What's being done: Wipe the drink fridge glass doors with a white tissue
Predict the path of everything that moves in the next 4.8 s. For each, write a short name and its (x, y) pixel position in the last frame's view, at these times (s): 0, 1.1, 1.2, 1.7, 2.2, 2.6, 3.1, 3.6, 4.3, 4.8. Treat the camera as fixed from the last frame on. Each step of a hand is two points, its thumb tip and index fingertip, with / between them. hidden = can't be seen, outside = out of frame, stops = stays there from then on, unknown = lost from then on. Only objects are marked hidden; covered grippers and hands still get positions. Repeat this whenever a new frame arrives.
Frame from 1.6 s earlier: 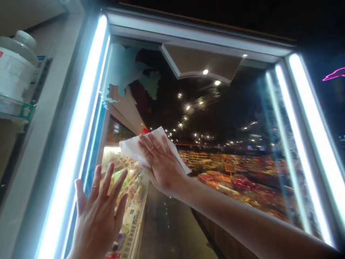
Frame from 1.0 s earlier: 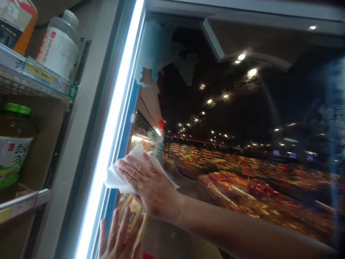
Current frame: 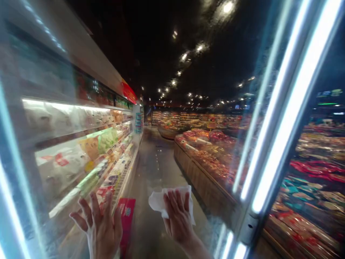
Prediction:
white tissue: (171, 202) (224, 204) (231, 189) (195, 163) (139, 196) (107, 221) (134, 224) (197, 203) (231, 210) (217, 181)
left hand: (119, 209)/(109, 195) (186, 210)/(196, 194) (184, 206)/(195, 191) (151, 199)/(153, 181) (97, 213)/(89, 197) (79, 230)/(70, 215) (99, 224)/(93, 208) (155, 227)/(157, 212) (178, 229)/(188, 214) (141, 219)/(144, 202)
right hand: (168, 201)/(168, 185) (217, 204)/(227, 188) (220, 195)/(235, 181) (179, 181)/(194, 163) (125, 204)/(134, 185) (100, 228)/(101, 207) (129, 224)/(132, 205) (183, 218)/(194, 203) (217, 217)/(234, 208) (195, 189)/(210, 173)

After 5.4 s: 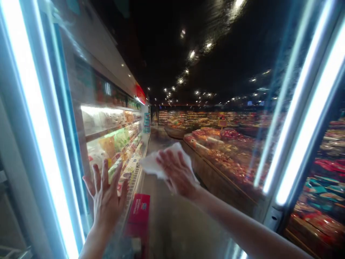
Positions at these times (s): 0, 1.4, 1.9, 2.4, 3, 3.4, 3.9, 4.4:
white tissue: (168, 163) (212, 124) (304, 73) (217, 90) (162, 63) (114, 96) (117, 168) (167, 187)
left hand: (124, 180)/(121, 162) (181, 129)/(183, 110) (233, 115)/(241, 98) (189, 102)/(190, 80) (109, 140)/(107, 116) (113, 185)/(110, 165) (117, 220)/(116, 205) (138, 214)/(139, 199)
right hand: (162, 170)/(155, 155) (208, 129)/(214, 105) (274, 92)/(303, 64) (210, 90)/(214, 60) (146, 91)/(136, 61) (110, 119)/(92, 99) (119, 175)/(100, 164) (164, 195)/(162, 178)

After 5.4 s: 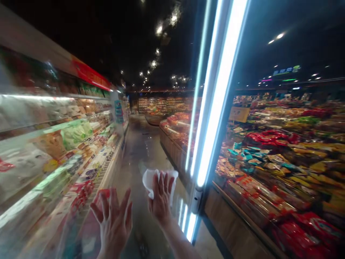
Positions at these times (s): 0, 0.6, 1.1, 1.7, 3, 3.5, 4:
white tissue: (160, 183) (181, 178) (184, 160) (85, 174) (64, 78) (159, 66) (191, 53)
left hand: (130, 206)/(128, 193) (131, 202)/(136, 190) (99, 197)/(89, 184) (41, 193)/(10, 176) outside (28, 124)/(17, 88) (87, 105)/(83, 75)
right hand: (151, 193)/(155, 178) (170, 184)/(180, 171) (164, 170)/(177, 156) (92, 178)/(82, 157) (56, 90)/(66, 54) (138, 83)/(156, 58) (161, 80)/(177, 43)

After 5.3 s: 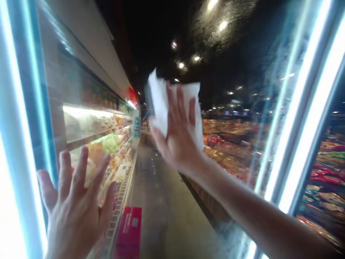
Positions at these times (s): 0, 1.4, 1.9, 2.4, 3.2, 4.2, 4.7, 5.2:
white tissue: (175, 110) (219, 197) (251, 205) (243, 209) (157, 151) (189, 136) (266, 147) (219, 202)
right hand: (156, 133)/(158, 100) (200, 219)/(200, 197) (235, 223)/(246, 208) (226, 220)/(230, 205) (143, 178)/(132, 156) (175, 156)/(172, 126) (230, 154)/(240, 138) unknown

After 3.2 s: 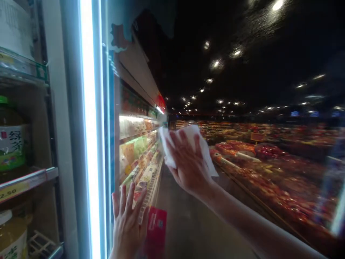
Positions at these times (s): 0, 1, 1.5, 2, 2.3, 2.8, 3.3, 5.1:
white tissue: (186, 149) (220, 137) outside (262, 216) (218, 246) (174, 253) (180, 238) hidden
left hand: (141, 209)/(145, 192) (161, 175)/(161, 154) (190, 184)/(200, 165) (167, 222)/(173, 205) (140, 239)/(148, 222) (138, 244)/(144, 228) (149, 255)/(151, 233) (237, 255)/(258, 239)
right hand: (172, 172)/(164, 151) (204, 156)/(201, 128) (279, 162)/(299, 145) unknown

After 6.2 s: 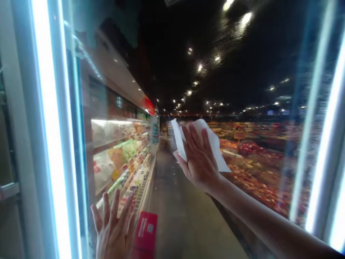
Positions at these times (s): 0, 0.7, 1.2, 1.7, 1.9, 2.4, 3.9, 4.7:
white tissue: (198, 144) (128, 140) (142, 101) (217, 135) (294, 128) (280, 195) (170, 241) (142, 230)
left hand: (128, 214)/(131, 196) (128, 212)/(125, 193) (122, 211)/(111, 198) (169, 195)/(172, 176) (197, 183)/(205, 160) (213, 200)/(222, 180) (133, 243)/(135, 223) (117, 258)/(118, 242)
right hand: (172, 167)/(168, 147) (126, 154)/(105, 139) (125, 133)/(116, 108) (196, 149)/(195, 126) (251, 143)/(263, 119) (243, 201)/(241, 181) (155, 248)/(149, 224) (132, 245)/(128, 223)

